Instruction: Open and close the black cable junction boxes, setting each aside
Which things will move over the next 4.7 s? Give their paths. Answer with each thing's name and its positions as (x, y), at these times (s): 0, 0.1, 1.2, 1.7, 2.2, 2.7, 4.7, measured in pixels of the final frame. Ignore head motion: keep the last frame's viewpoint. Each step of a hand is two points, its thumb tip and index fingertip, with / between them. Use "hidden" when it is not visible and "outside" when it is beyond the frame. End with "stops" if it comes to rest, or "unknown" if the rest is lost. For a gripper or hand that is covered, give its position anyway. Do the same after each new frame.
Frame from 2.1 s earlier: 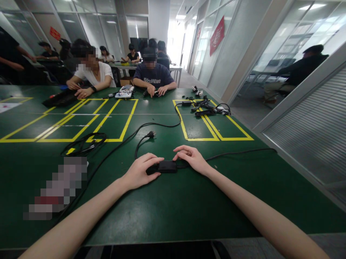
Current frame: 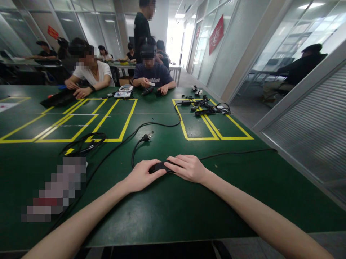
black junction box with circuit board and cable: (162, 168) (164, 170) (162, 167) (164, 171) (194, 136) (234, 132) (231, 135)
black junction box lid: (162, 165) (163, 167) (162, 164) (164, 168) (194, 133) (234, 130) (225, 134)
left hand: (165, 170)/(163, 171) (165, 172)/(163, 168) (164, 167)/(162, 165) (164, 170)/(162, 172) (156, 164)/(162, 152) (161, 172)/(165, 169) (161, 172)/(164, 172)
right hand: (172, 171)/(163, 167) (171, 174)/(164, 166) (168, 174)/(159, 164) (168, 182)/(157, 166) (195, 140)/(190, 132) (227, 132)/(232, 126) (227, 136)/(231, 135)

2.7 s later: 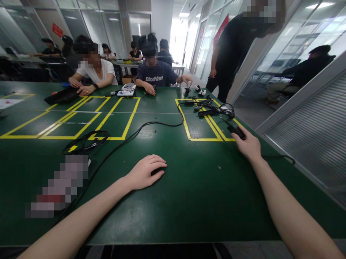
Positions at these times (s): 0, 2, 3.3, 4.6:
black junction box with circuit board and cable: (238, 133) (235, 137) (171, 168) (169, 165)
black junction box lid: (238, 131) (228, 135) (167, 159) (167, 155)
left hand: (164, 172)/(168, 169) (164, 172)/(167, 172) (165, 174)/(169, 158) (159, 162)/(161, 161)
right hand: (232, 133)/(237, 127) (231, 137)/(235, 136) (170, 173)/(167, 164) (172, 183)/(166, 155)

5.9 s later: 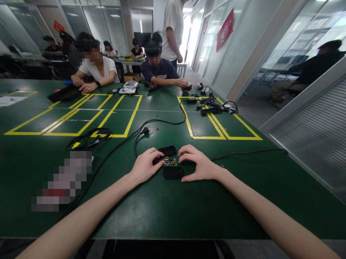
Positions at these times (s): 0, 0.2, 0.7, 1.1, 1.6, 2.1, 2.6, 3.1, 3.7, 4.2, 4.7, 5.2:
left hand: (162, 160)/(164, 158) (162, 160)/(164, 157) (162, 159)/(164, 156) (162, 158)/(162, 154) (162, 159)/(162, 155) (159, 157)/(161, 158) (157, 162)/(158, 165) (157, 164)/(157, 165) (158, 164)/(159, 165) (158, 160)/(159, 162) (158, 162)/(162, 161) (163, 163)/(162, 155)
right hand: (180, 181)/(177, 165) (177, 179)/(177, 169) (176, 180)/(174, 166) (175, 176)/(176, 175) (180, 160)/(181, 160) (182, 158)/(182, 158) (183, 163)/(182, 163) (181, 163)/(179, 162) (180, 169)/(179, 164) (178, 167)/(180, 165) (181, 165)/(181, 165) (182, 161)/(178, 161)

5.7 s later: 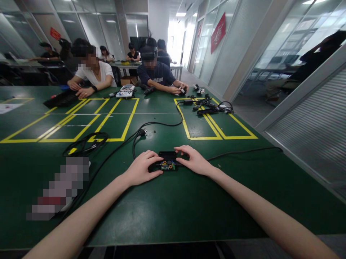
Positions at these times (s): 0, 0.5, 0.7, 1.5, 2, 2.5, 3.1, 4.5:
black junction box lid: (167, 155) (168, 156) (168, 157) (168, 161) (169, 162) (170, 165) (171, 166) (168, 165)
left hand: (162, 171)/(164, 161) (160, 171)/(157, 163) (160, 171)/(156, 161) (160, 172)/(158, 162) (162, 171)/(165, 163) (165, 171)/(167, 163) (170, 173)/(166, 166) (168, 171)/(168, 165)
right hand: (177, 159)/(172, 151) (176, 158)/(175, 153) (175, 159)/(175, 154) (177, 166)/(180, 163) (177, 174)/(174, 165) (174, 170)/(173, 168) (170, 174)/(170, 168) (171, 167)/(168, 164)

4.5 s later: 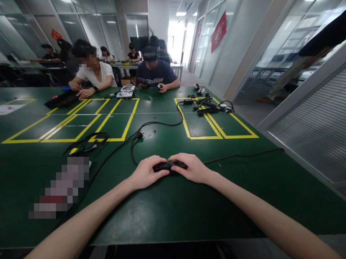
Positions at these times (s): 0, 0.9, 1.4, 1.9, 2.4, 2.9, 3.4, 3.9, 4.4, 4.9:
black junction box with circuit board and cable: (168, 167) (169, 166) (175, 170) (220, 124) (229, 133) (231, 134) (236, 134) (236, 132) (187, 152) (172, 170)
black junction box lid: (168, 164) (169, 163) (174, 168) (220, 124) (229, 131) (231, 131) (238, 131) (230, 134) (183, 156) (170, 162)
left hand: (168, 171)/(168, 165) (168, 170)/(168, 160) (171, 175)/(172, 164) (165, 171)/(172, 162) (165, 172)/(169, 168) (164, 172)/(168, 168) (164, 172)/(169, 168) (165, 173)/(169, 169) (165, 171)/(169, 166) (168, 182)/(171, 162)
right hand: (171, 167)/(168, 163) (174, 170)/(169, 164) (175, 177)/(174, 168) (225, 123)/(226, 129) (224, 135)/(228, 133) (227, 135)/(230, 132) (229, 131)/(250, 124) (231, 133)/(239, 126) (187, 156)/(185, 148) (173, 176)/(169, 167)

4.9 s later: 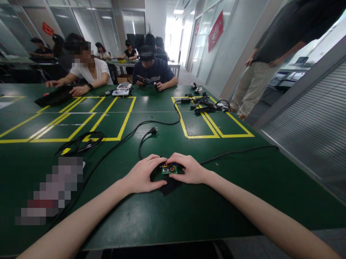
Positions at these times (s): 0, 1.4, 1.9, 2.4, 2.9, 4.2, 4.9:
black junction box lid: (167, 162) (167, 155) (167, 155) (167, 155) (167, 155) (167, 157) (168, 163)
left hand: (165, 182)/(168, 161) (158, 161)/(161, 160) (159, 175)/(161, 175) (161, 170)/(160, 165) (160, 170)/(160, 166) (159, 173)/(161, 153) (159, 174)/(166, 157)
right hand: (170, 176)/(166, 167) (177, 164)/(173, 158) (182, 173)/(185, 174) (180, 165)/(178, 165) (179, 166)/(177, 166) (173, 160)/(173, 155) (175, 168)/(175, 162)

